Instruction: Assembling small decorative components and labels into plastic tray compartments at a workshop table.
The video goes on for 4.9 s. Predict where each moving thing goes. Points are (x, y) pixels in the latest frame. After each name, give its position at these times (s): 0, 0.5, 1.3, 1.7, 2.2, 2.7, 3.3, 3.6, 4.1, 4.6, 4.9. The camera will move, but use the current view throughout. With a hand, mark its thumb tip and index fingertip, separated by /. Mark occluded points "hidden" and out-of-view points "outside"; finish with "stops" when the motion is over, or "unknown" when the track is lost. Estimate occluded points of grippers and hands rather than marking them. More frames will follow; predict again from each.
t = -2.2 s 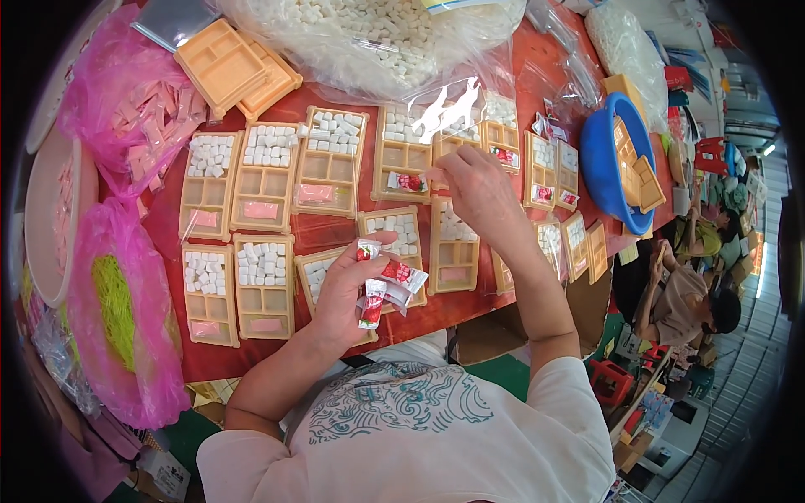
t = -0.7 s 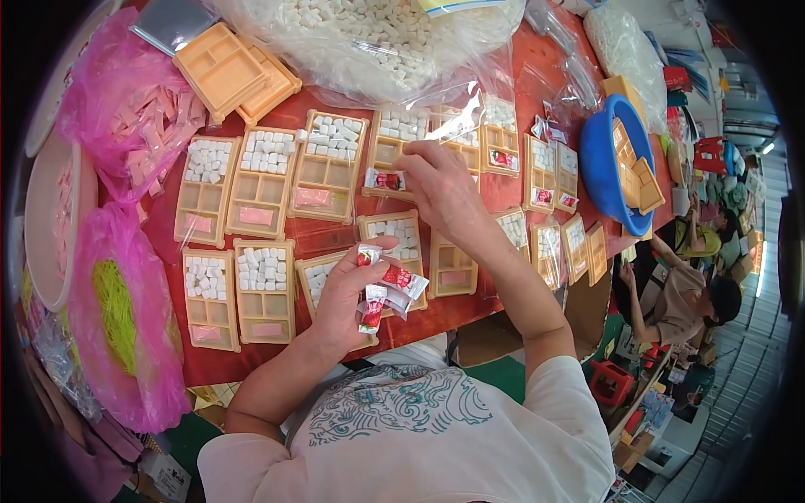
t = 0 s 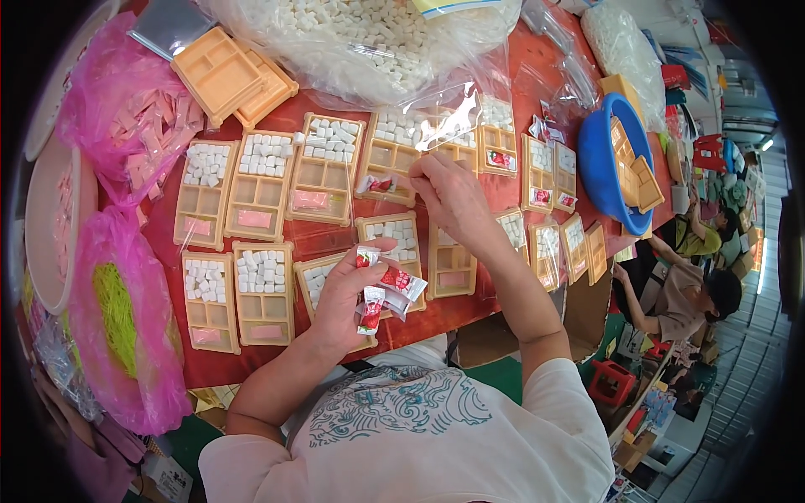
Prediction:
bunch of strawberry sachets: (386, 290) (387, 291) (386, 295) (362, 276) (358, 294) (338, 290) (329, 285) (328, 285) (320, 285) (301, 307) (297, 294)
red and white strawberry sachet: hidden hidden hidden (369, 263) (354, 271) (366, 173) (321, 194) (310, 194) (310, 196) hidden hidden
left hand: (380, 266)/(390, 243) (381, 266)/(391, 243) (381, 267)/(396, 246) (352, 250)/(365, 226) (350, 264)/(363, 240) (327, 261)/(337, 234) (317, 255)/(326, 228) (317, 255)/(327, 228) (307, 257)/(321, 228) (290, 280)/(298, 247) (280, 268)/(289, 236)
right hand: (417, 180)/(421, 176) (405, 180)/(403, 170) (413, 191)/(401, 180) (407, 225)/(399, 209) (384, 260)/(379, 250) (385, 160)/(387, 152) (346, 183)/(340, 178) (342, 188)/(336, 182) (338, 187)/(329, 178) (286, 176)/(299, 165) (288, 179)/(297, 170)

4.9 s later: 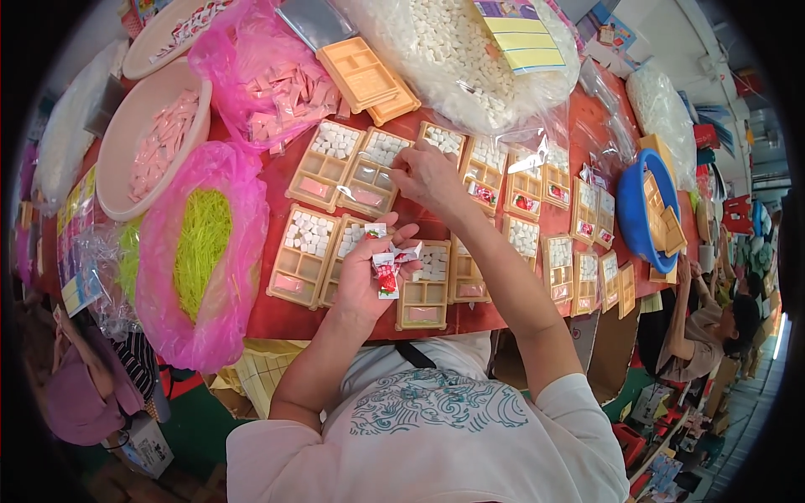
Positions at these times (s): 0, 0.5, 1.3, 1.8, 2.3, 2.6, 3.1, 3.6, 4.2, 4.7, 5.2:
bunch of strawberry sachets: (389, 265) (390, 265) (380, 262) (377, 273) (365, 278) (365, 279) (359, 277) (354, 282) (340, 285) (331, 290) (329, 296)
red and white strawberry sachet: hidden hidden (394, 243) (400, 240) (381, 231) (376, 234) (373, 194) (361, 197) stops
red and white strawberry sachet: hidden hidden hidden hidden hidden hidden hidden (354, 230) (338, 185) (316, 180) (327, 192)
left hand: (382, 239)/(393, 217) (385, 237)/(395, 216) (370, 230)/(373, 207) (372, 236)/(388, 222) (360, 236)/(377, 219) (361, 234)/(377, 234) (351, 238)/(364, 218) (353, 241)/(371, 242) (321, 245)/(342, 229) (312, 249)/(330, 234) (312, 259)/(328, 241)
right hand: (398, 173)/(403, 170) (395, 181)/(396, 174) (405, 237)/(401, 229) (418, 239)/(411, 223) (398, 210)/(397, 210) (391, 224)/(391, 224) (390, 191)/(394, 188) (366, 208)/(365, 202) (354, 174)/(362, 179) (333, 167)/(337, 170) (355, 181)/(347, 180)

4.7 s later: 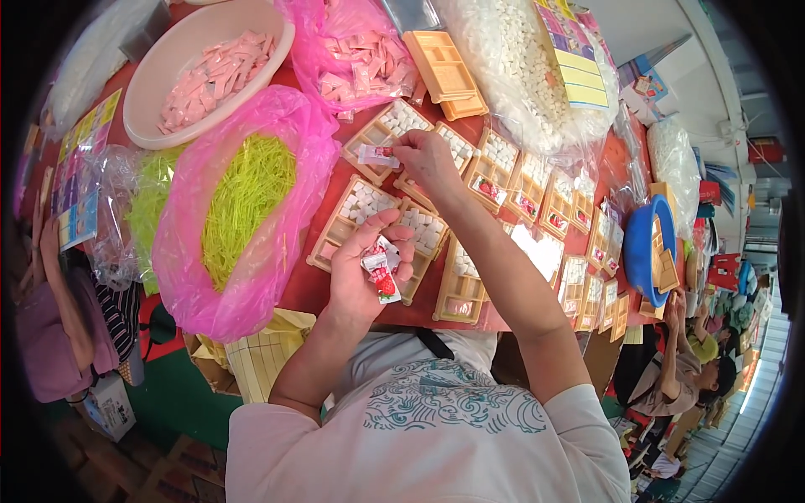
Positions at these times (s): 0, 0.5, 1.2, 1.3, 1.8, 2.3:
bunch of strawberry sachets: (381, 269) (377, 275) (378, 271) (384, 271) (442, 288) (425, 290)
red and white strawberry sachet: (379, 156) (390, 171) (365, 150) stops
left hand: (370, 224)/(391, 213) (365, 234)/(387, 220) (362, 231)/(385, 216) (365, 233)/(386, 217) (436, 266)/(455, 258) (423, 291)/(438, 282)
right hand: (397, 148)/(396, 152) (416, 166)/(406, 164) (404, 181)/(397, 168) (411, 222)/(405, 207) (463, 296)/(461, 260) (443, 300)/(437, 269)

